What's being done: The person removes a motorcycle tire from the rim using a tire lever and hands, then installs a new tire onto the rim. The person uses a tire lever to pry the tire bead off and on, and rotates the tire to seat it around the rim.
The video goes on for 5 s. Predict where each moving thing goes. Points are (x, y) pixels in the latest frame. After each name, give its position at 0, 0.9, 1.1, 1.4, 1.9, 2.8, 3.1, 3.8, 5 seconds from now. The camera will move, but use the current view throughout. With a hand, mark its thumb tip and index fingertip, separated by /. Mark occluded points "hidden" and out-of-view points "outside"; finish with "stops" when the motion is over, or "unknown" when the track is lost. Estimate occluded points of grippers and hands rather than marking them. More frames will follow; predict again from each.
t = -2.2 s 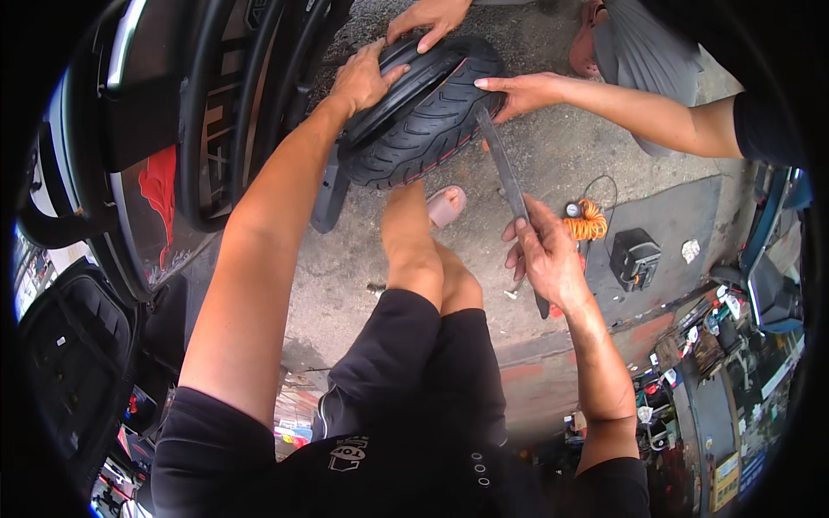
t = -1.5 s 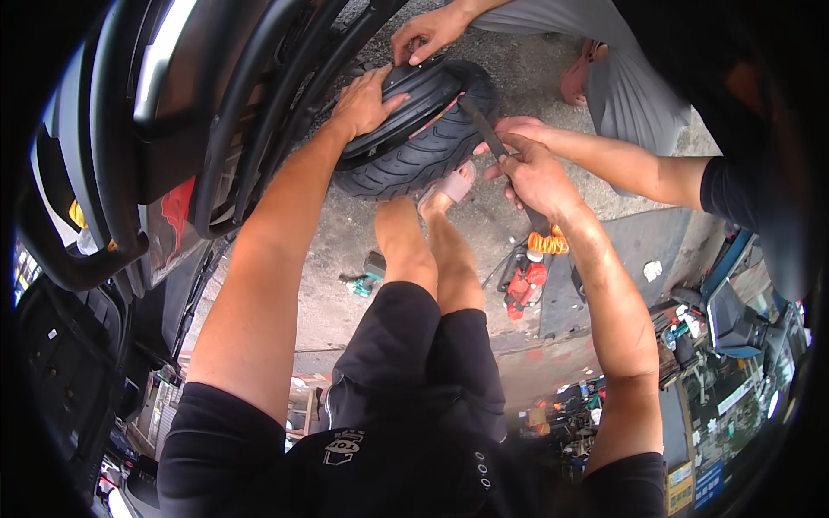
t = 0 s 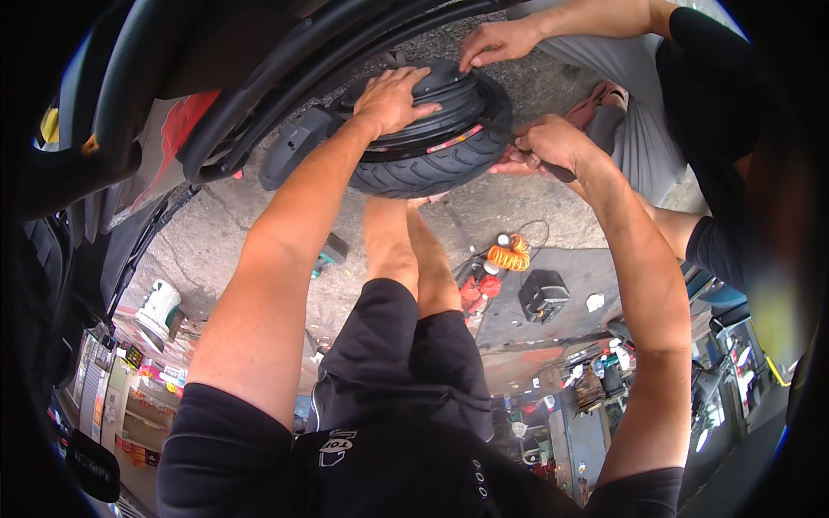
flat metal tire lever: (534, 154) (479, 122) (467, 115) (449, 107) (448, 111) (448, 144) (454, 142) (457, 231) (479, 167)
black motorcycle tire with red stripe: (427, 155) (418, 162) (405, 165) (453, 142) (448, 147) (403, 157) (403, 153) (405, 155) (415, 156)
left hand: (436, 107)/(425, 67) (428, 112)/(421, 68) (416, 112)/(412, 77) (410, 126)/(410, 91) (390, 125)/(388, 82) (414, 128)/(400, 77) (416, 129)/(398, 77) (419, 118)/(370, 83) (424, 111)/(371, 83)
right hand: (516, 147)/(514, 153) (465, 56)/(461, 64) (435, 67)/(448, 101) (399, 69)/(445, 110) (397, 93)/(439, 122) (418, 130)/(464, 138) (418, 144)/(461, 142) (461, 247)/(465, 224) (483, 180)/(482, 166)

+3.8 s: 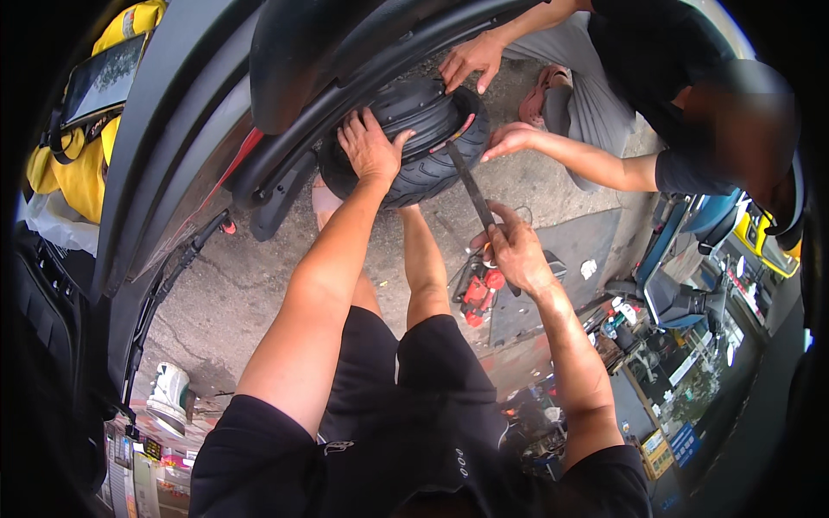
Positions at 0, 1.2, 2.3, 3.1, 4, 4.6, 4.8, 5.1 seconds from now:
flat metal tire lever: (482, 214) (483, 156) (470, 128) hidden (460, 164) (473, 168) (515, 151) (515, 171)
black motorcycle tire with red stripe: (407, 166) (416, 164) (416, 172) (445, 162) (415, 170) stops
left hand: (412, 130)/(362, 105) (415, 123)/(361, 106) (413, 127)/(374, 116) (409, 147)/(377, 118) (421, 153)/(371, 119) (421, 152)/(388, 128) (422, 155)/(385, 127) (423, 157)/(380, 124)
right hand: (491, 225)/(485, 207) (492, 165)/(484, 155) (456, 101)/(449, 105) (380, 116)/(372, 110) (466, 161)/(452, 159) (484, 165)/(464, 160) (518, 150)/(501, 146) (521, 168)/(506, 173)

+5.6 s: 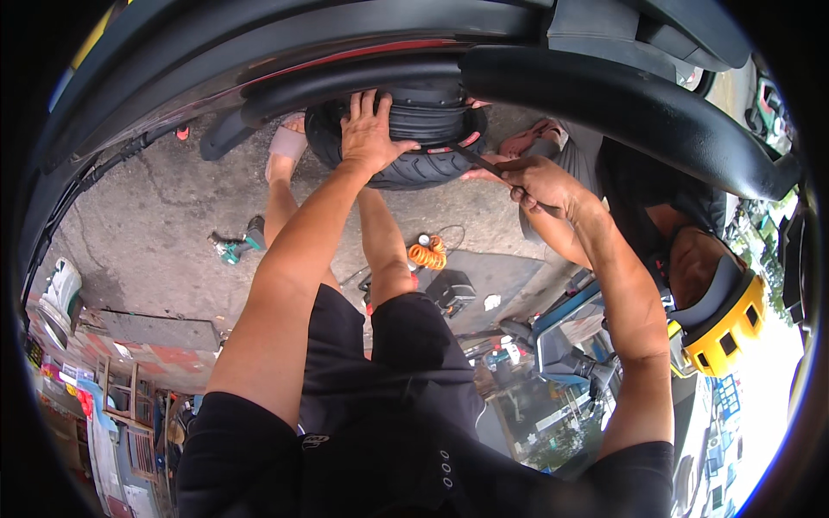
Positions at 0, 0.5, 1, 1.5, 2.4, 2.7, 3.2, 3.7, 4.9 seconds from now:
flat metal tire lever: (500, 175) (485, 177) (496, 152) (469, 145) (420, 135) (420, 136) hidden hidden (409, 187)
black motorcycle tire with red stripe: (399, 162) (403, 162) (399, 161) (385, 171) (427, 165) (427, 168) (412, 174) (412, 171) (397, 158)
left hand: (414, 145)/(386, 94) (414, 146)/(387, 94) (415, 148)/(390, 95) (401, 154)/(385, 109) (384, 137)/(346, 100) (343, 129)/(306, 109) (328, 130)/(296, 124) (335, 107)/(314, 128) (337, 116)/(326, 138)
right hand: (504, 177)/(487, 170) (485, 177)/(473, 176) (508, 127)/(504, 134) (455, 87)/(435, 86) (406, 74)/(387, 73) (399, 86)/(380, 84) (378, 117)/(361, 115) (377, 134)/(361, 132) (426, 234)/(436, 231)

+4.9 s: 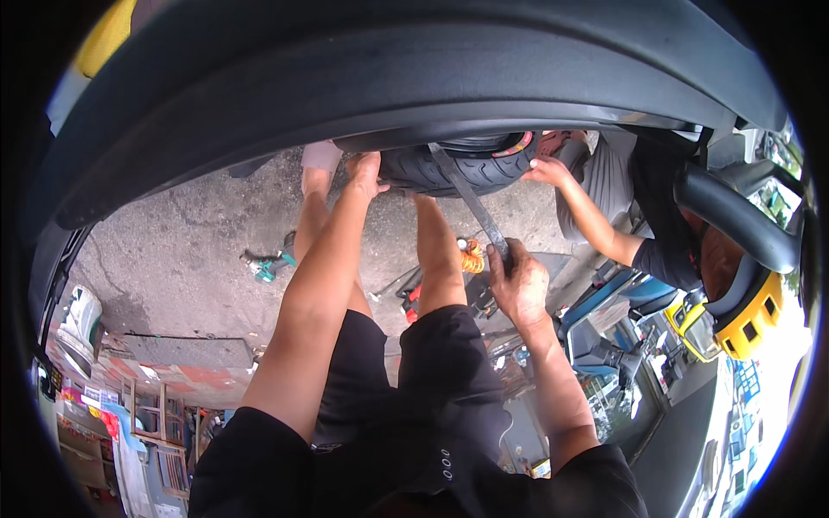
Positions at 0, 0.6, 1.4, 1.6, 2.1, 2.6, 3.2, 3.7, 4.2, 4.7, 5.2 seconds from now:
flat metal tire lever: (473, 202) (495, 162) hidden hidden hidden hidden (470, 168) hidden hidden hidden hidden
black motorcycle tire with red stripe: (443, 168) (439, 154) (456, 157) (458, 156) (437, 140) (443, 145) (458, 151) (460, 148) (452, 141) (475, 150) (438, 146)
left hand: (381, 127)/(365, 149) (385, 127)/(369, 155) (414, 126)/(410, 159) (412, 133)/(408, 161) (416, 134)/(401, 171) (423, 132)/(406, 172) (407, 129)/(407, 162) (412, 135)/(414, 151) (418, 134)/(423, 164) (433, 139)/(436, 156) (417, 141)/(392, 147)
right hand: (493, 248)/(500, 244) (504, 173)/(495, 153) (487, 156)/(485, 150) (483, 156)/(479, 148) (441, 190)/(439, 168) (448, 166)/(450, 150) (482, 187)/(470, 155) (444, 199)/(448, 185) (427, 198)/(434, 180) (400, 182)/(427, 155) (437, 207)/(444, 197)

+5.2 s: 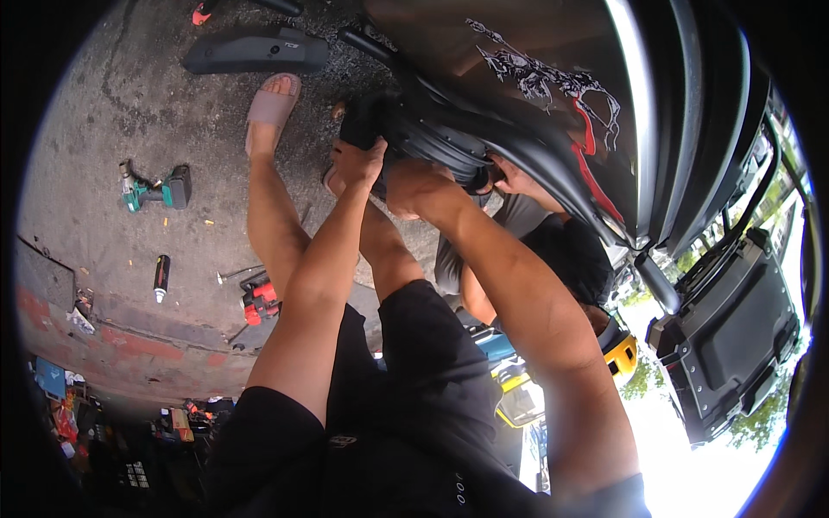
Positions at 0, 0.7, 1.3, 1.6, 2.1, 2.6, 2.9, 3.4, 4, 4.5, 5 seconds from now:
flat metal tire lever: hidden (418, 149) (421, 146) (424, 161) (428, 186) (427, 171) (427, 162) (426, 146) (421, 147) (433, 149) (435, 152)
black motorcycle tire with red stripe: (391, 158) (406, 177) (409, 182) (405, 178) (400, 171) (397, 171) (400, 172) (412, 180) (421, 188) stops
left hand: (379, 144)/(348, 136) (383, 139)/(413, 113) (376, 143)/(406, 114) (375, 135)/(362, 104) (378, 126)/(354, 138) (373, 134)/(341, 145) (383, 131)/(399, 99) (410, 155)/(426, 123) (427, 152)/(421, 131) (441, 159)/(424, 129) (440, 160)/(424, 129)
right hand: (396, 210)/(401, 204) (447, 174)/(442, 171) (448, 163)/(441, 165) (451, 184)/(447, 185) (430, 194)/(428, 178) (417, 190)/(417, 184) (440, 176)/(441, 170) (453, 163)/(454, 162) (436, 141)/(442, 140) (449, 143)/(456, 139) (455, 152)/(461, 147)

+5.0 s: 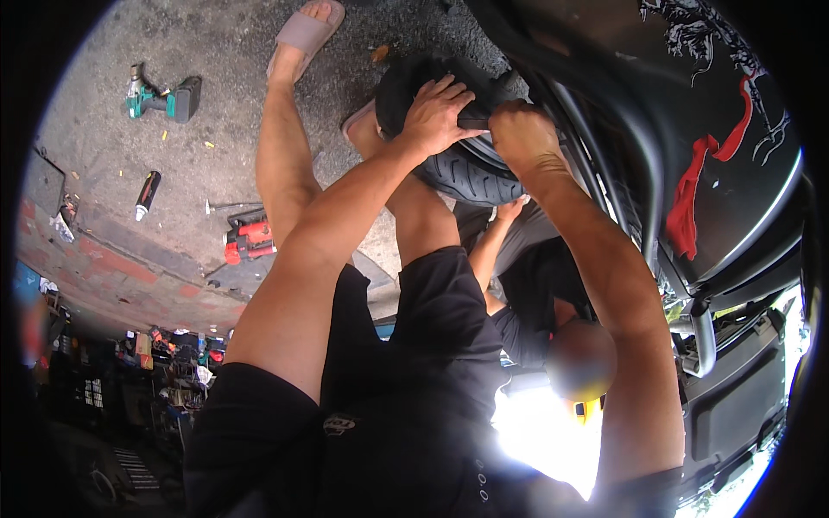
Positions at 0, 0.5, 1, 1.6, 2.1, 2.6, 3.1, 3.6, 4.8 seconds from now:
flat metal tire lever: (479, 119) (458, 96) (458, 130) (457, 169) (434, 263) (408, 197) (406, 155) (409, 120) (441, 91)
black motorcycle tire with red stripe: (451, 155) (445, 150) (446, 154) (444, 152) (458, 155) (484, 140) (453, 101) (461, 76) (465, 43)
left hand: (480, 132)/(471, 93) (465, 104)/(462, 90) (451, 118)/(465, 92) (425, 148)/(474, 89) (429, 104)/(465, 82) (415, 147)/(456, 83) (451, 118)/(492, 74) (478, 90)/(509, 46) (501, 71)/(527, 15)
right hand: (502, 125)/(509, 123) (473, 82)/(482, 85) (441, 115)/(444, 106) (449, 179)/(464, 186) (433, 302)/(424, 299) (399, 222)/(395, 220) (394, 183)/(398, 177) (403, 146)/(402, 137) (436, 104)/(434, 97)

